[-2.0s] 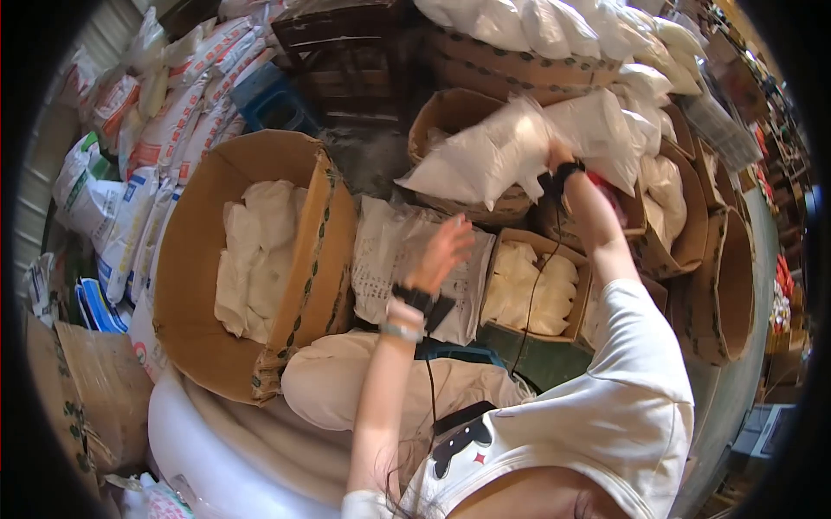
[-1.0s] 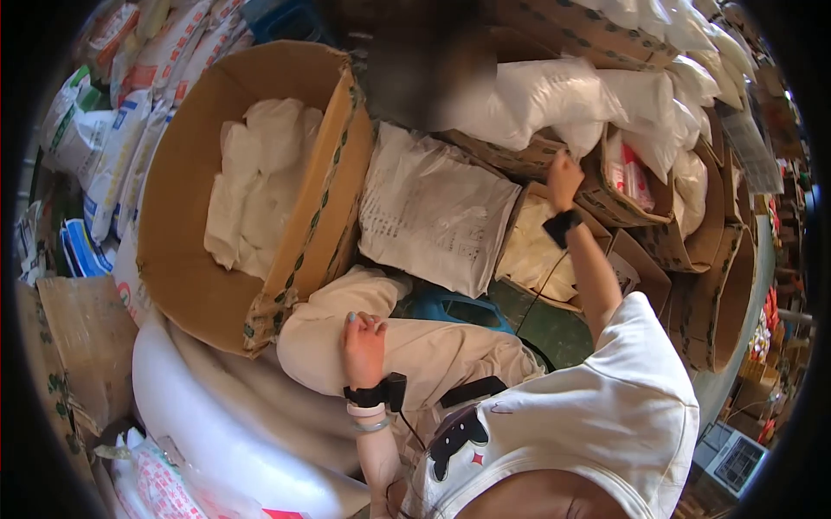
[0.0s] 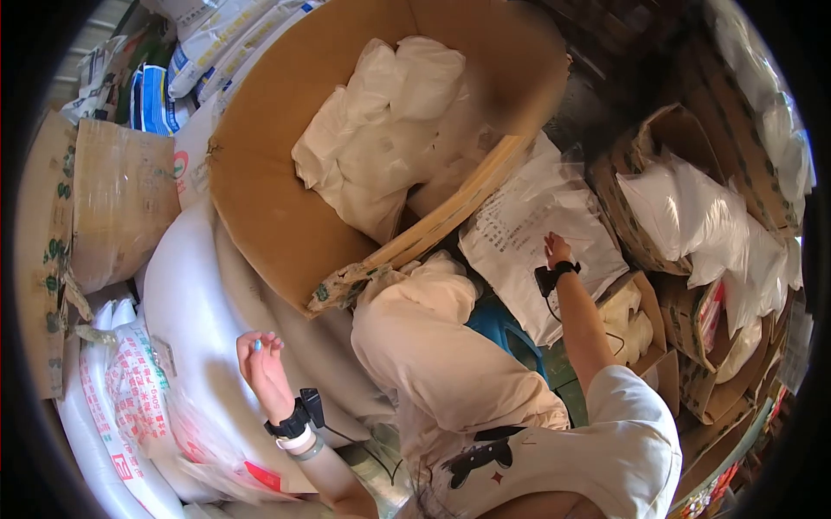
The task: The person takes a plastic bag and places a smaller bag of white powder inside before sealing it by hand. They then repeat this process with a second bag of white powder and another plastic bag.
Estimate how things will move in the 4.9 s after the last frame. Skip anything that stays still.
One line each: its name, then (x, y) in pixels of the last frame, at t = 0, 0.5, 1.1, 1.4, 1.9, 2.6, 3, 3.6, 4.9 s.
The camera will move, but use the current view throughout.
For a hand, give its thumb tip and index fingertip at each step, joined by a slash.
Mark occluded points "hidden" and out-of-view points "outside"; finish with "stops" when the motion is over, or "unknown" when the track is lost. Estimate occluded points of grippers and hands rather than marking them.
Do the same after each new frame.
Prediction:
clear zip bag with red seal: hidden (488, 301) (466, 340) (420, 397) (443, 328) (458, 268) (463, 287) (369, 288) (382, 257)
large open cardboard box: (383, 145) (383, 145) (383, 145) (383, 145) (383, 145) (379, 144) (377, 144) (364, 140) (364, 140)
left hand: (256, 346)/(259, 337) (404, 376)/(379, 329) (419, 406)/(417, 390) (400, 444)/(414, 435) (206, 315)/(211, 289) (283, 274)/(264, 252) (286, 280)/(285, 272) (324, 297)/(315, 257) (313, 291)/(320, 305)
right hand: (552, 231)/(550, 229) (523, 303)/(515, 303) (426, 414)/(420, 407) (416, 408)/(400, 327) (457, 223)/(445, 240) (449, 178)/(460, 194) (469, 200)/(470, 212) (298, 201)/(301, 199) (434, 79)/(454, 88)

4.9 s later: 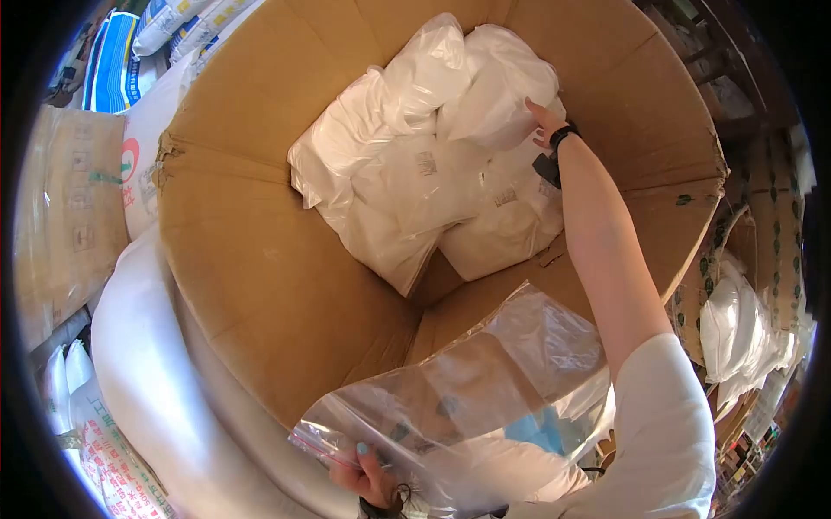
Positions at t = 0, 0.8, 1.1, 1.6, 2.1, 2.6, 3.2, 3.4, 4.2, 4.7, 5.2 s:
clear zip bag with red seal: (461, 396) (461, 381) (459, 387) (441, 397) (372, 456) outside outside outside outside outside outside
small bag of white powder: (500, 101) (506, 117) (507, 137) (451, 163) (451, 285) hidden outside outside outside outside outside
left hand: (363, 447)/(371, 457) (348, 449)/(356, 448) (360, 445)/(351, 434) (358, 439)/(363, 444) (316, 501)/(328, 501) outside outside outside outside outside outside
right hand: (521, 97)/(534, 111) (528, 124)/(531, 131) (543, 112)/(549, 118) (460, 164)/(465, 135) (484, 233)/(478, 214) unknown

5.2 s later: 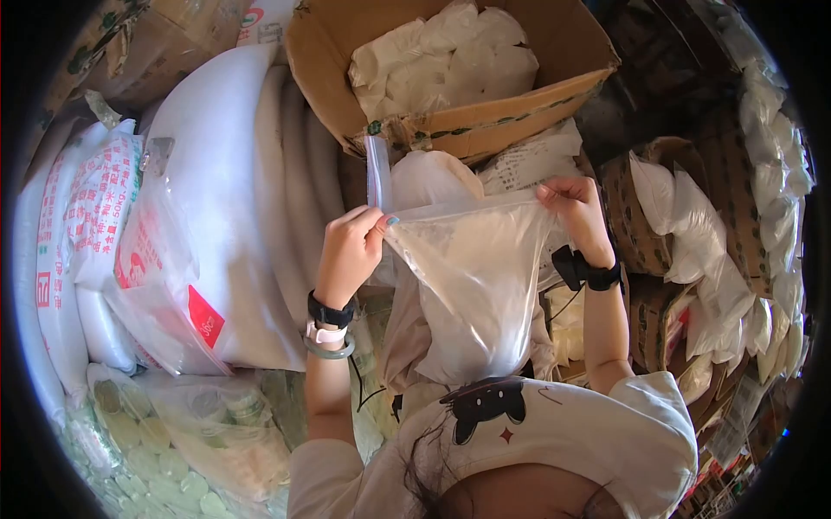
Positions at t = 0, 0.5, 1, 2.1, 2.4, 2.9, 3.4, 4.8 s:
clear zip bag with red seal: (379, 188) (370, 167) (412, 139) (409, 147) (410, 147) (412, 149) (412, 150) (384, 123)
left hand: (388, 216)/(376, 226) (372, 183)/(362, 162) (442, 176)/(435, 154) (444, 185)/(448, 180) (445, 183)/(449, 181) (448, 188)/(454, 184) (447, 189)/(455, 185) (388, 141)/(350, 98)
right hand: (538, 189)/(541, 203) (535, 183)/(539, 189) (445, 170)/(446, 168) (455, 174)/(443, 179) (453, 172)/(444, 179) (460, 175)/(447, 180) (464, 179)/(444, 177) (464, 128)/(462, 116)

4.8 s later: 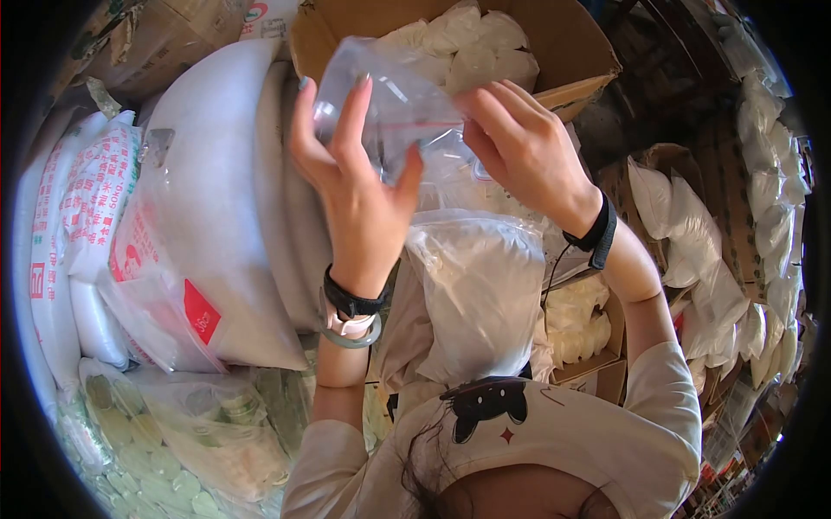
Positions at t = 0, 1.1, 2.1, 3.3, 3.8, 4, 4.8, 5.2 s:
clear zip bag with red seal: (396, 117) (457, 169) (480, 197) (481, 234) (473, 208) (460, 223) (477, 211) (465, 238)
small bag of white powder: (478, 296) (478, 296) (480, 301) (497, 310) (493, 304) (483, 321) (494, 315) (479, 327)
left hand: (399, 136)/(366, 89) (402, 220)/(394, 193) (422, 264)/(415, 255) (423, 300)/(397, 279) (426, 282)/(409, 253) (414, 295)/(389, 272) (419, 279)/(396, 256) (412, 309)/(391, 287)
right hand: (474, 126)/(474, 114) (530, 192)/(513, 175) (548, 260)/(543, 256) (525, 315)/(535, 311) (511, 278)/(514, 263) (515, 310)/(510, 295) (508, 275)/(504, 268) (512, 316)/(512, 306)

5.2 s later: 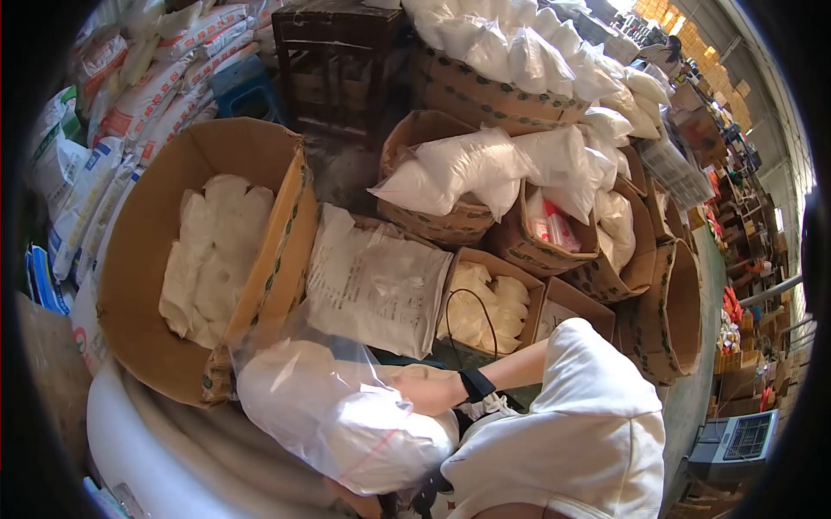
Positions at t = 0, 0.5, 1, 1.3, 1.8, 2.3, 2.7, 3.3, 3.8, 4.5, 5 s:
clear zip bag with red seal: (318, 396) (308, 391) (317, 402) (309, 400) (305, 384) (325, 389) (326, 387) (320, 384) (337, 399) (358, 400) (363, 421)
small bag of white powder: (383, 441) (372, 430) (355, 427) (354, 430) (362, 425) (383, 429) (384, 425) (375, 420) (421, 447) (420, 439) (424, 452)
left hand: (352, 462)/(326, 462) (341, 454)/(324, 462) (345, 473)/(334, 469) (346, 470)/(336, 467) (328, 444)/(315, 435) (353, 452)/(339, 439) (356, 445)/(340, 432) (356, 442)/(335, 433) (393, 477)/(382, 467) (398, 472)/(395, 468) (402, 493)/(397, 498)
right hand: (394, 411)/(388, 405) (382, 399)/(373, 387) (380, 398)/(373, 397) (388, 394)/(383, 392) (365, 393)/(352, 388) (388, 409)/(365, 391) (387, 409)/(362, 384) (388, 403)/(370, 392) (442, 406)/(437, 400) (445, 403)/(443, 397) (457, 413)/(462, 405)

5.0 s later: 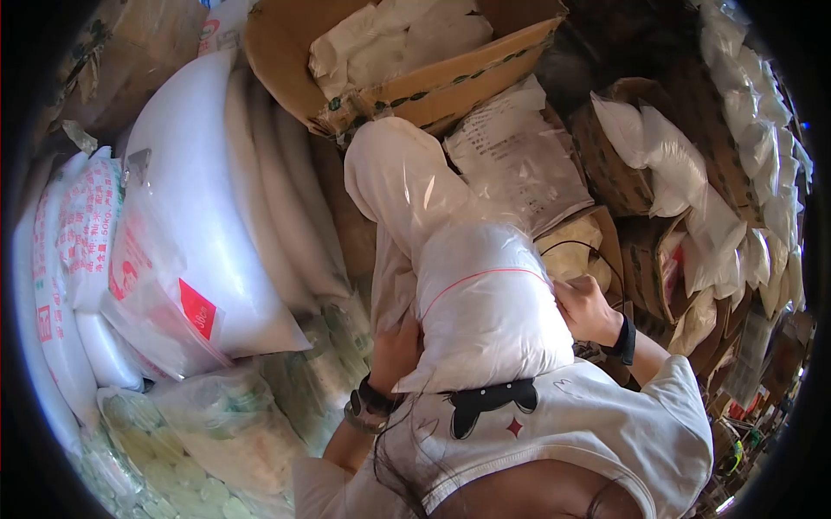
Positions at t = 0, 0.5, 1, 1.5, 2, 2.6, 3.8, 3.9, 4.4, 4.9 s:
clear zip bag with red seal: (467, 236) (458, 230) (436, 221) (425, 209) (420, 214) (419, 205) (431, 209) (430, 208) (434, 208) (421, 203)
small bag of white powder: (487, 309) (469, 293) (437, 241) (410, 176) (405, 182) (407, 171) (420, 180) (419, 179) (421, 181) (407, 193)
left hand: (424, 329)/(415, 330) (425, 321)/(417, 295) (412, 272)/(416, 254) (375, 209)/(380, 226) (377, 238)/(374, 223) (382, 206)/(375, 204) (378, 209)/(387, 216) (381, 209)/(387, 216) (376, 220)/(388, 215) (325, 253)/(341, 234)
right hand: (546, 301)/(556, 298) (517, 287)/(519, 284) (505, 250)/(495, 253) (466, 172)/(482, 182) (468, 205)/(464, 198) (460, 171)/(463, 163) (478, 166)/(471, 164) (478, 166)/(471, 164) (499, 169)/(480, 166) (547, 166)/(533, 146)

